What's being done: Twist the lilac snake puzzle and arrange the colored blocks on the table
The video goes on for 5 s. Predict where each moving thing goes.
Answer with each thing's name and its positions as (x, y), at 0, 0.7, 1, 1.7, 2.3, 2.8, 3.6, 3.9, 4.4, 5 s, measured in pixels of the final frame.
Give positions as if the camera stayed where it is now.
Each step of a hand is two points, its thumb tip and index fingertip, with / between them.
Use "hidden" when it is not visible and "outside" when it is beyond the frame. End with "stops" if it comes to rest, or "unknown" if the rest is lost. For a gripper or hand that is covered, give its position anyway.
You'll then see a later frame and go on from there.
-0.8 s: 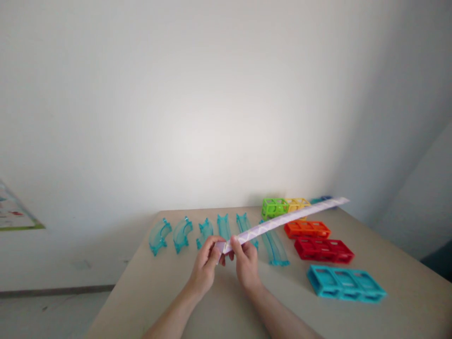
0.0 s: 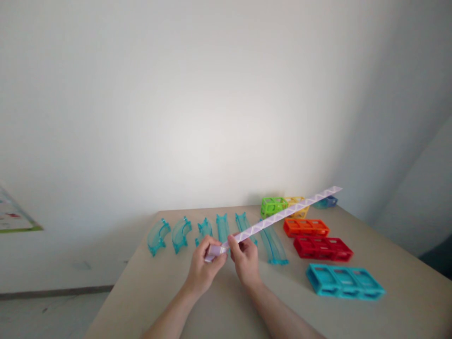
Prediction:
lilac snake puzzle: (274, 219) (299, 228) (257, 218) (258, 223) (279, 230) (277, 245) (259, 232) (256, 231) (252, 233) (248, 250)
left hand: (226, 253)/(220, 250) (225, 251)/(228, 251) (225, 258)/(226, 252) (223, 252)/(222, 255) (210, 246)/(217, 243) (221, 255)/(227, 241) (225, 257)/(225, 249) (221, 252)/(224, 241) (222, 252)/(223, 240) (223, 253)/(227, 243)
right hand: (229, 235)/(229, 243) (230, 240)/(231, 256) (234, 235)/(234, 256) (225, 238)/(226, 246) (217, 244)/(222, 252) (223, 244)/(219, 247) (230, 238)/(230, 251) (226, 237)/(229, 252) (223, 239)/(228, 255) (226, 243)/(234, 255)

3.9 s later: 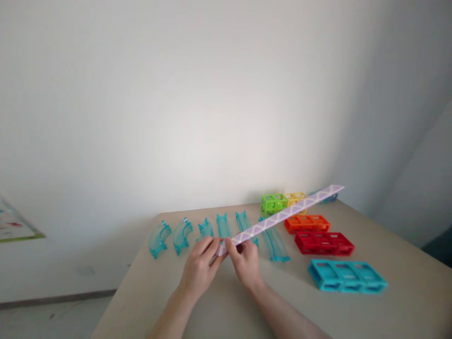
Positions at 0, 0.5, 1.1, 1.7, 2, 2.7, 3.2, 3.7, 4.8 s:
lilac snake puzzle: (256, 230) (252, 231) (249, 249) (244, 238) (242, 236) (235, 238) (241, 239) (229, 243) (225, 243)
right hand: (226, 237)/(230, 252) (223, 239)/(229, 255) (226, 243)/(234, 255) (227, 235)/(231, 249) (226, 235)/(232, 251) (224, 240)/(231, 256) (233, 233)/(236, 258) (237, 232)/(237, 253) (222, 241)/(232, 253)

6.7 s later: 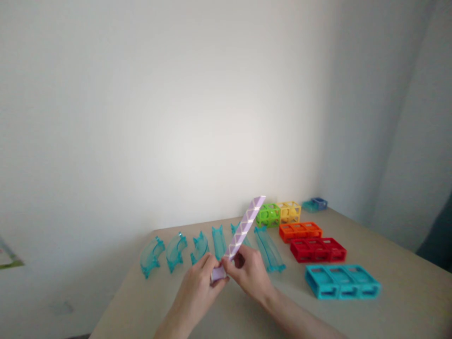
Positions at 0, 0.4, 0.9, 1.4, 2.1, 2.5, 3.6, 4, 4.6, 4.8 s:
lilac snake puzzle: (218, 273) (214, 278) (217, 266) (212, 268) (215, 269) (213, 273) (172, 294) (173, 291) (177, 287) (176, 285)
left hand: (221, 275)/(220, 274) (230, 274)/(230, 282) (222, 269)/(224, 256) (221, 267)/(220, 257) (223, 274)/(224, 262) (220, 272)/(225, 255) (220, 269)/(223, 262) (221, 271)/(227, 259) (223, 270)/(226, 258) (220, 268)/(224, 253)
right hand: (225, 258)/(230, 264) (227, 258)/(235, 273) (232, 248)/(234, 267) (225, 260)/(227, 266) (231, 252)/(234, 262) (221, 264)/(227, 270) (222, 261)/(228, 274) (225, 258)/(233, 270) (224, 260)/(234, 272) (230, 248)/(232, 270)

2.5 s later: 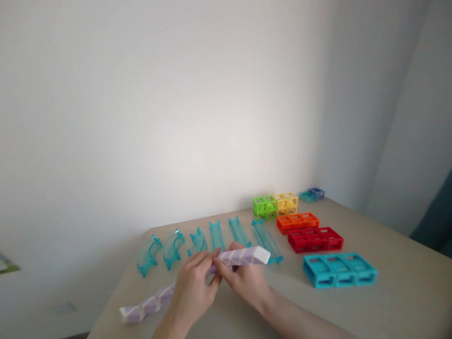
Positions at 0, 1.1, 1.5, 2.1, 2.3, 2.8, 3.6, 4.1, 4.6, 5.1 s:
lilac snake puzzle: (210, 268) (168, 292) (169, 289) (173, 285) (173, 283) (173, 286) (171, 283) (171, 284) (168, 294) (168, 306)
left hand: (218, 267)/(222, 250) (218, 264)/(220, 257) (218, 266)/(224, 253) (220, 265)/(223, 253) (218, 263)/(221, 248) (221, 264)/(223, 254) (216, 262)/(219, 255) (218, 262)/(221, 251) (223, 270)/(225, 265) (225, 273)/(219, 271)
right hand: (218, 259)/(225, 265) (219, 256)/(226, 269) (222, 253)/(231, 265) (221, 255)/(231, 266) (227, 242)/(229, 265) (222, 248)/(230, 262) (229, 245)/(227, 264) (226, 248)/(227, 265) (226, 256)/(237, 269) (224, 249)/(234, 270)

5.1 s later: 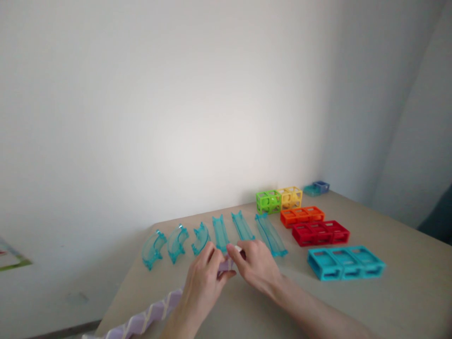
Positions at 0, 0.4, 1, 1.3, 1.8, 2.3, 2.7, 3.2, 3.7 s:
lilac snake puzzle: (175, 299) (177, 296) (176, 291) (208, 260) (231, 263) (179, 226) (174, 235) (175, 235) (167, 250)
left hand: (230, 267)/(224, 265) (232, 267)/(230, 256) (228, 262)/(228, 247) (218, 255)/(214, 241) (228, 271)/(233, 281) (186, 234)/(191, 228) (193, 237)/(190, 227) (209, 249)/(201, 233) (183, 235)/(188, 230)
right hand: (228, 243)/(239, 264) (230, 240)/(243, 264) (227, 241)/(236, 259) (246, 220)/(250, 232) (254, 214)/(247, 221) (215, 272)/(213, 280) (217, 275)/(219, 288) (224, 257)/(222, 280) (231, 250)/(230, 265)

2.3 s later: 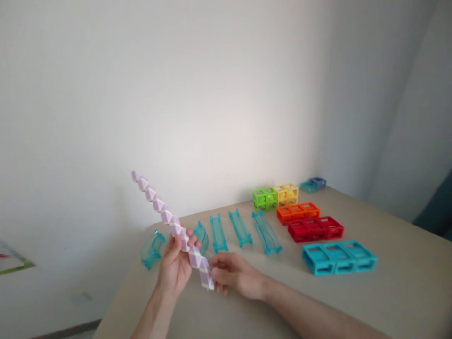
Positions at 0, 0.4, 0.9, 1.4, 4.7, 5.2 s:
lilac snake puzzle: (174, 226) (170, 234) (171, 234) (163, 249) (220, 288) (220, 288)
left hand: (181, 233)/(186, 227) (188, 236)/(186, 226) (204, 248)/(197, 232) (178, 234)/(184, 229) outside outside
right hand: (210, 269)/(208, 278) (211, 273)/(215, 285) (218, 255)/(218, 277) (226, 248)/(226, 262) unknown

